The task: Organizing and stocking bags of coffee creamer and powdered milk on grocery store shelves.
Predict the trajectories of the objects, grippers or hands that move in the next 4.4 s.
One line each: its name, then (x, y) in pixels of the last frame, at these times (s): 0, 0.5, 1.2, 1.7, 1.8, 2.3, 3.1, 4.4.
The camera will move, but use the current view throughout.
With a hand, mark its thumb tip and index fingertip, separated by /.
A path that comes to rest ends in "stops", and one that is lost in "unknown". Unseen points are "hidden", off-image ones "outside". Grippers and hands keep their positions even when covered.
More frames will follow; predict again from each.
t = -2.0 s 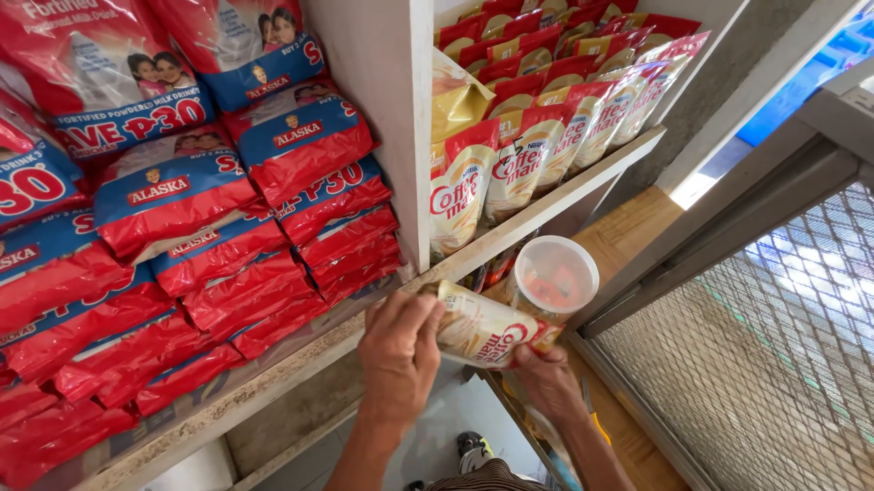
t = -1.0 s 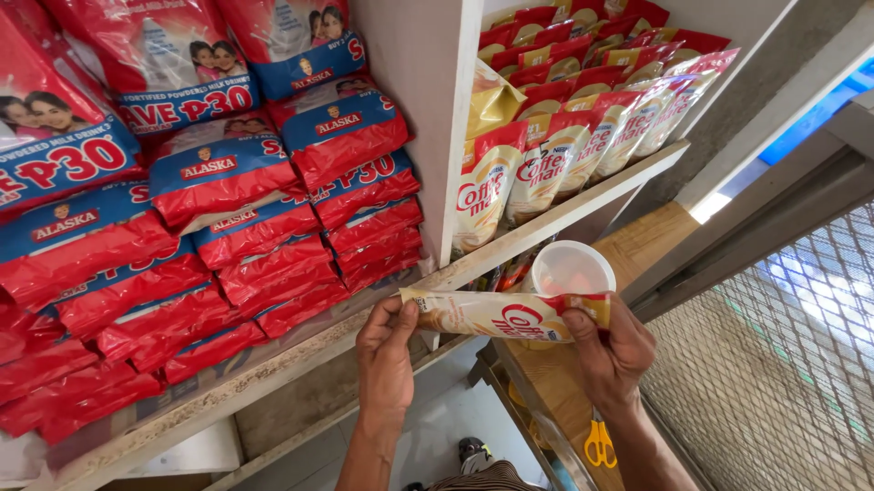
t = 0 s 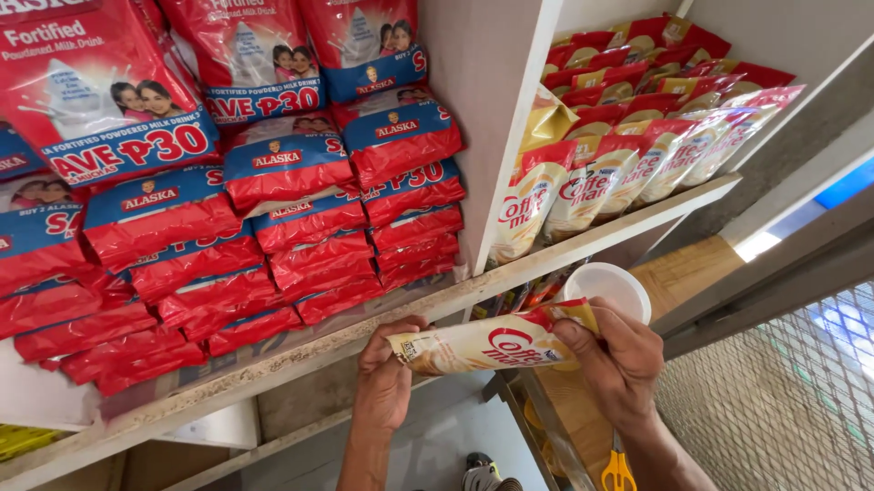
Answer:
Coffee mate creamer pouch: (492, 342) (464, 412) (433, 393) (409, 385) (406, 385) (422, 375) (475, 359) (464, 332)
left hand: (410, 348)/(412, 330) (444, 370)/(445, 372) (405, 387)/(385, 370) (377, 378)/(361, 380) (370, 376)/(358, 375) (383, 370)/(371, 367) (445, 366)/(449, 362) (416, 295)/(421, 285)
right hand: (558, 325)/(563, 311) (494, 363)/(477, 353) (481, 373)/(457, 364) (465, 368)/(442, 356) (466, 369)/(442, 357) (487, 354)/(465, 344) (483, 363)/(462, 346) (507, 352)/(481, 329)

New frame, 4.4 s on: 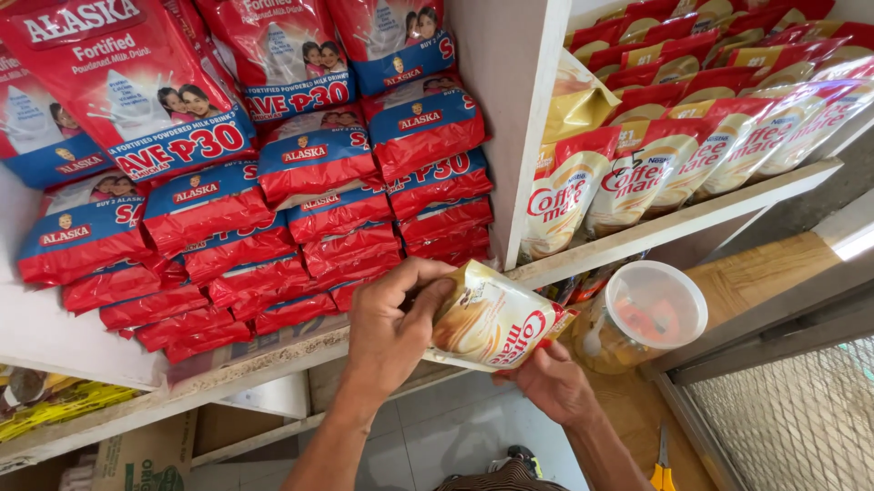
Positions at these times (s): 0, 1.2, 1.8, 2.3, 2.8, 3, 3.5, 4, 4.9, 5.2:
Coffee mate creamer pouch: (497, 323) (476, 335) (475, 313) (505, 289) (514, 290) (508, 300) (489, 330) (545, 366) (667, 391) (667, 381)
left hand: (448, 281)/(454, 271) (464, 350)/(465, 344) (409, 319)/(390, 309) (435, 311)/(432, 290) (446, 321)/(456, 296) (444, 319)/(470, 300) (420, 329)/(473, 308) (486, 342)/(476, 316) (641, 370)/(648, 360) (642, 366)/(646, 356)
right hand: (543, 348)/(518, 321) (473, 379)/(457, 361) (527, 349)/(512, 339) (574, 304)/(565, 279) (579, 289)/(568, 267) (575, 274)/(567, 256) (515, 310)/(527, 298) (570, 332)/(582, 322) (703, 385)/(706, 373) (715, 379)/(711, 370)

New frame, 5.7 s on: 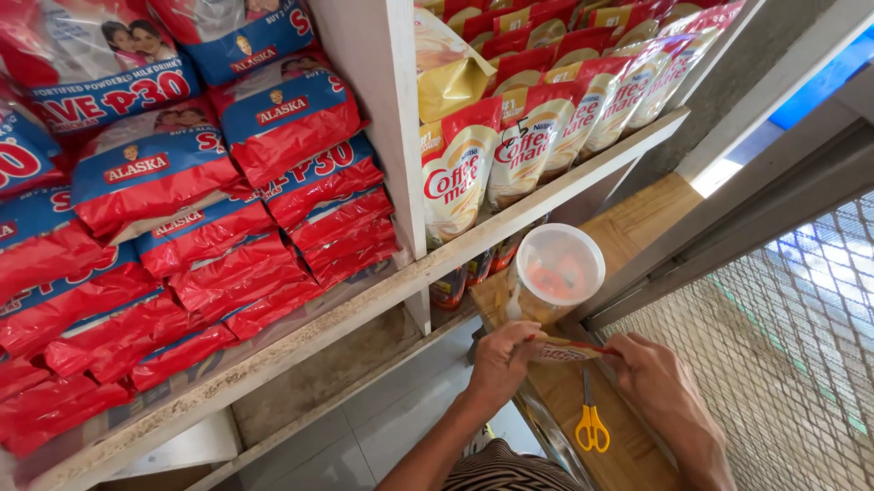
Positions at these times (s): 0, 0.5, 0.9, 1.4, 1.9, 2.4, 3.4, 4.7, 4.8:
Coffee mate creamer pouch: (564, 351) (560, 350) (555, 350) (555, 353) (556, 354) (537, 339) (497, 332) (393, 359) (397, 368)
left hand: (539, 340)/(540, 331) (540, 344)/(541, 337) (536, 346)/(533, 337) (536, 352)/(532, 340) (531, 351)/(528, 338) (502, 334)/(508, 321) (461, 324)/(472, 315) (389, 373)/(431, 345) (391, 378)/(427, 350)
right hand: (617, 359)/(606, 348) (602, 350)/(605, 336) (590, 357)/(590, 344) (592, 360)/(589, 345) (591, 359)/(588, 348) (562, 384)/(565, 347) (526, 322)/(520, 288) (444, 379)/(472, 364) (431, 386)/(457, 375)

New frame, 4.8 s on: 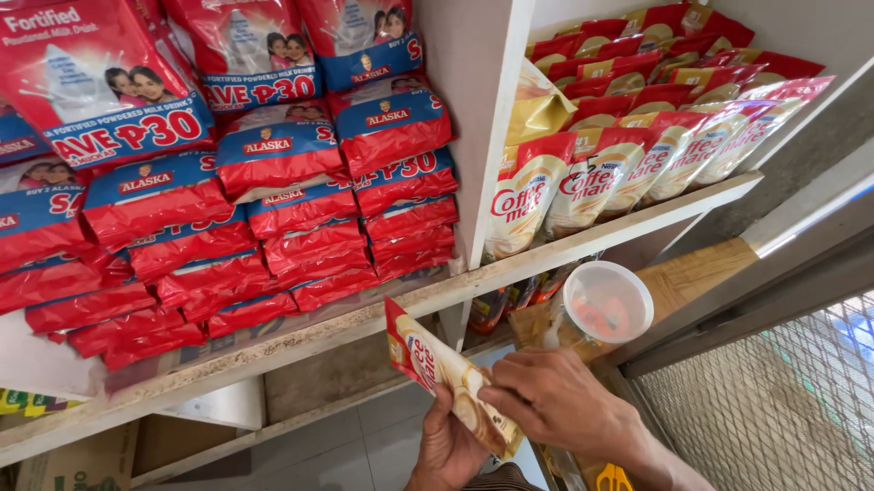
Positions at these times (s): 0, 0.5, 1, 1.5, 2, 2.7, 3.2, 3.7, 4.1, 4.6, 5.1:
Coffee mate creamer pouch: (448, 379) (432, 393) (428, 370) (474, 356) (509, 334) (468, 401) (564, 398) (596, 408) (606, 414) (607, 409) (599, 406)
left hand: (438, 388)/(474, 369) (398, 397)/(451, 367) (436, 377)/(451, 356) (451, 363)/(464, 342) (504, 360)/(498, 349) (453, 387)/(460, 393) (527, 398)/(528, 395) (571, 404)/(576, 395) (578, 407)/(581, 395) (594, 405)/(600, 389) (585, 402)/(585, 387)
right hand: (485, 400)/(510, 395) (465, 398)/(482, 395) (477, 380)/(492, 367) (497, 352)/(482, 354) (499, 380)/(463, 364) (472, 426)/(453, 424) (563, 425)/(556, 409) (631, 411)/(621, 393) (617, 430)/(611, 408) (650, 417)/(639, 398) (643, 417)/(635, 398)

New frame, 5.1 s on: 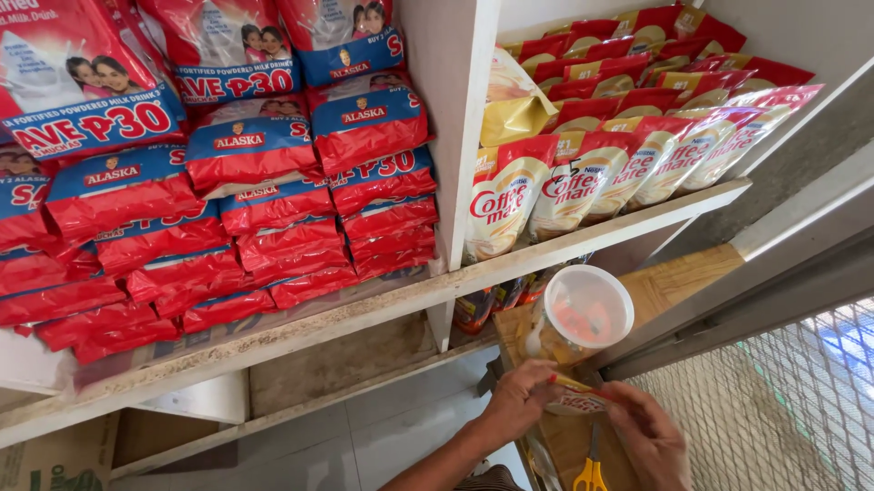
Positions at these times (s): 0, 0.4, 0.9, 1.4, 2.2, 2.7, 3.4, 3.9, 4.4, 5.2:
Coffee mate creamer pouch: (575, 397) (570, 399) (569, 403) (558, 409) (441, 349) (396, 344) (382, 334) (377, 333) (393, 336) (384, 337)
left hand: (561, 393)/(562, 378) (550, 393)/(552, 381) (545, 398)/(549, 387) (528, 402)/(535, 390) (409, 364)/(433, 348) (401, 359)/(424, 332) (378, 350)/(415, 318) (378, 348)/(411, 317) (401, 377)/(436, 349) (380, 364)/(404, 326)
right hand: (618, 409)/(612, 390) (611, 408)/(603, 392) (610, 412)/(605, 395) (604, 414)/(600, 399) (503, 339)/(504, 328) (439, 339)/(444, 309) (417, 360)/(451, 319) (430, 338)/(446, 315) (432, 326)/(452, 286) (395, 328)/(390, 306)

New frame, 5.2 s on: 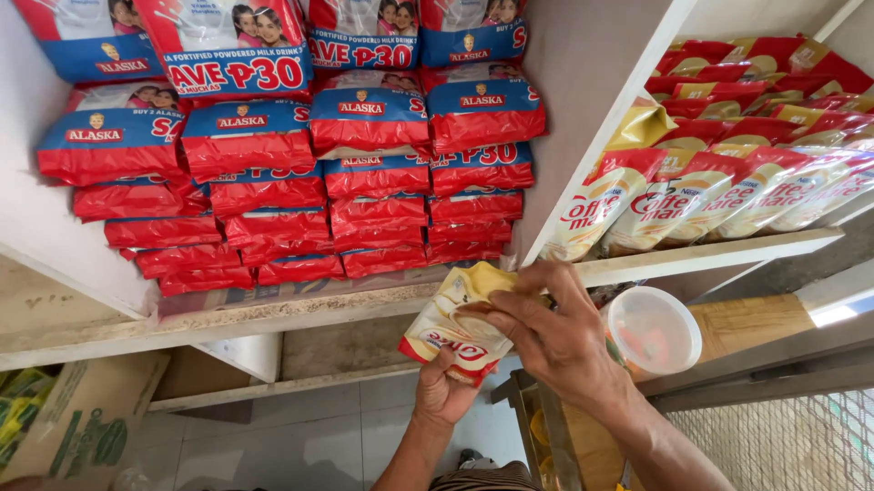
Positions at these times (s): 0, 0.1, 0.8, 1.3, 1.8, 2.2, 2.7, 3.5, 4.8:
Coffee mate creamer pouch: (462, 325) (464, 320) (481, 323) (487, 329) (514, 322) (612, 348) (675, 420) (651, 415) (649, 422)
left hand: (445, 351)/(466, 318) (447, 350)/(468, 314) (427, 351)/(467, 309) (425, 316)/(440, 304) (455, 313)/(452, 311) (595, 353)/(589, 352) (670, 415)/(669, 408) (641, 405)/(640, 396) (639, 419)/(628, 401)
right hand: (493, 318)/(496, 296) (501, 313)/(500, 293) (509, 313)/(513, 298) (542, 321)/(546, 308) (573, 337)/(568, 310) (611, 391)/(651, 351) (696, 425)/(697, 413) (698, 442)/(687, 417) (699, 443)/(694, 426)

